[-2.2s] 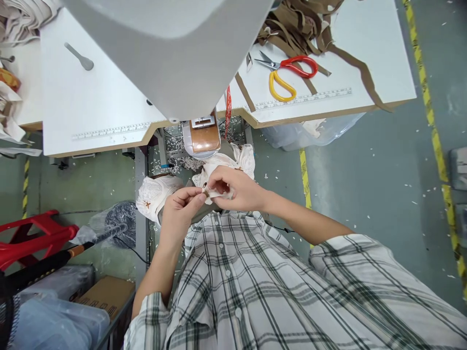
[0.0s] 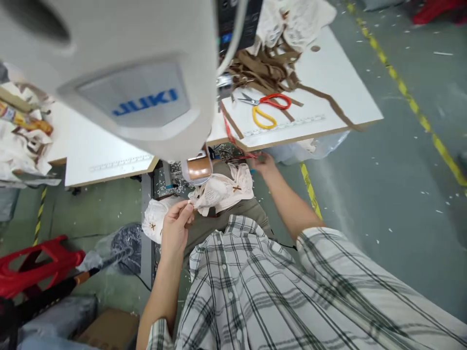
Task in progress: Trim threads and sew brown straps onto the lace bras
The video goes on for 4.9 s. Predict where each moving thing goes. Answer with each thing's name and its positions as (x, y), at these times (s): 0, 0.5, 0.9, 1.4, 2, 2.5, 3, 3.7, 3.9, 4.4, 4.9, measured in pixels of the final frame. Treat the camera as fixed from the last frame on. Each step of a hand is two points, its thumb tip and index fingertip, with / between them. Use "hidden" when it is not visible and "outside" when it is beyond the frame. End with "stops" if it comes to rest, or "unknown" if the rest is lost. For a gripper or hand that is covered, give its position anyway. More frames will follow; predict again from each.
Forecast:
white lace bra with brown straps: (217, 193) (214, 195) (213, 201) (216, 202) (216, 201) (216, 199) (215, 202) (216, 197) stops
scissors with red and yellow handles: (264, 107) (264, 107) (264, 107) (264, 107) (264, 107) (264, 107) (264, 107) (264, 107) (260, 110) (260, 113) (292, 163)
left hand: (192, 206)/(191, 203) (197, 206)/(200, 204) (201, 211)/(204, 212) unknown
right hand: (245, 146)/(241, 149) (232, 198)/(222, 193) (206, 211)/(207, 211) (208, 212)/(208, 213) (208, 209)/(209, 212) (208, 211)/(208, 212) (208, 213)/(208, 215) (261, 125)/(257, 116) (271, 114)/(269, 106) (264, 117)/(279, 106) (286, 176)/(281, 147)

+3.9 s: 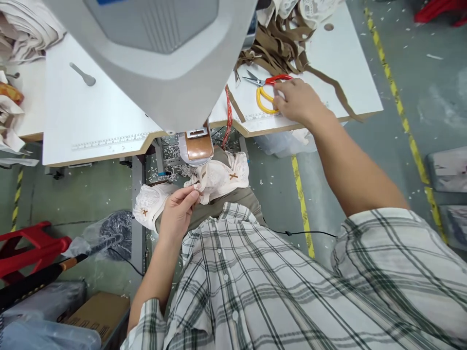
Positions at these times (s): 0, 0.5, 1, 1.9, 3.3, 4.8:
scissors with red and yellow handles: (267, 89) (267, 93) (300, 146) (233, 193) stops
right hand: (279, 94)/(277, 86) (271, 98)/(288, 87) (292, 160)/(290, 128) (238, 210)/(224, 181) (228, 199)/(220, 179) (229, 201)/(222, 181)

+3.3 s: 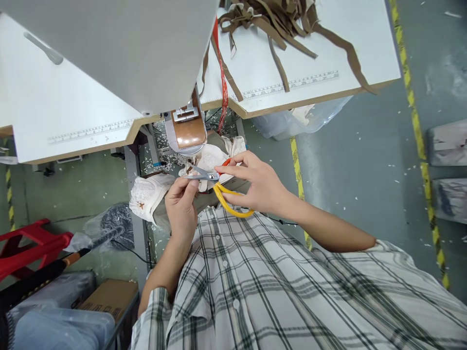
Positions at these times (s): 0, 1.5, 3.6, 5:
scissors with red and yellow handles: (225, 185) (227, 187) (285, 52) (285, 52)
black thread snips on a red cord: hidden hidden (240, 160) (195, 176)
left hand: (197, 180)/(197, 183) (197, 181)/(195, 180) (172, 167)/(170, 168) (176, 168)/(176, 171)
right hand: (224, 191)/(214, 169) (225, 193)/(217, 171) (237, 160)/(232, 159) (191, 180)/(197, 190)

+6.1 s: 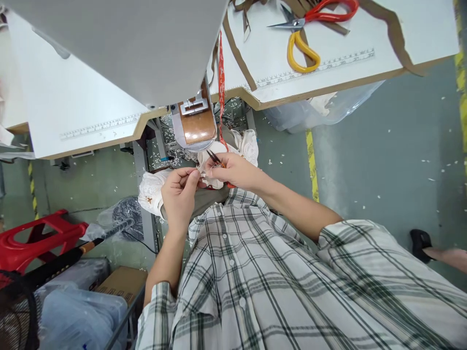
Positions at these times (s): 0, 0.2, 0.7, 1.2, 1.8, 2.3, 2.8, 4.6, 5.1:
white lace bra with brown straps: (217, 165) (218, 156) (219, 166) (215, 166) (224, 176) (241, 181) (211, 154) (225, 138) (226, 140)
black thread snips on a red cord: (215, 158) (223, 154) (241, 145) hidden hidden hidden hidden hidden hidden
left hand: (196, 171)/(195, 171) (195, 170)/(193, 171) (190, 171)/(190, 172) (190, 172)/(188, 169) (222, 172)/(222, 179) (221, 159)/(207, 184) (178, 143)/(183, 132) (209, 149)/(202, 118) (208, 149)/(202, 119)
right hand: (205, 173)/(208, 175) (207, 175)/(210, 174) (228, 152)/(232, 129) (209, 171)/(219, 173) (221, 166)/(222, 167) (223, 145)/(209, 155) (202, 97)/(201, 99) unknown

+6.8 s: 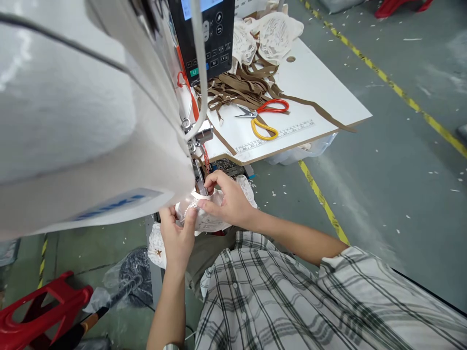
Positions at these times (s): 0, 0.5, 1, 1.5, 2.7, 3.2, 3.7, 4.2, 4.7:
white lace bra with brown straps: (207, 212) (206, 212) (233, 220) (236, 214) (238, 222) (247, 236) (266, 222) (265, 243) (257, 249)
left hand: (192, 207)/(178, 201) (178, 211)/(169, 205) (217, 227)/(211, 226) (221, 234)/(223, 218) (233, 249)/(240, 261) (209, 226)/(205, 224) unknown
right hand: (199, 203)/(207, 190) (195, 204)/(205, 188) (224, 229)/(225, 221) (238, 236)/(241, 234) (244, 235)/(245, 242) (242, 256)/(237, 252) (305, 186)/(305, 189) (298, 227)/(299, 231) (284, 218)/(286, 221)

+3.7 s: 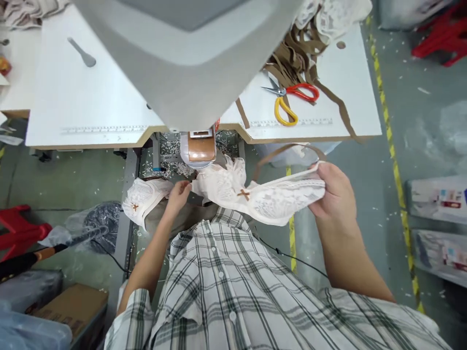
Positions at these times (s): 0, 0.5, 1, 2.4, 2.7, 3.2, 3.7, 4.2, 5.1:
white lace bra with brown straps: (255, 194) (244, 215) (237, 218) (236, 218) (237, 213) (239, 209) (240, 208) (240, 208) (235, 214)
right hand: (311, 166)/(306, 172) (285, 204)/(281, 210) (272, 196)/(269, 201) (206, 230)/(209, 228) (209, 222)/(211, 220) (215, 219)/(216, 223) (216, 218)/(216, 222) (216, 219)/(214, 221) (211, 226)/(208, 222)

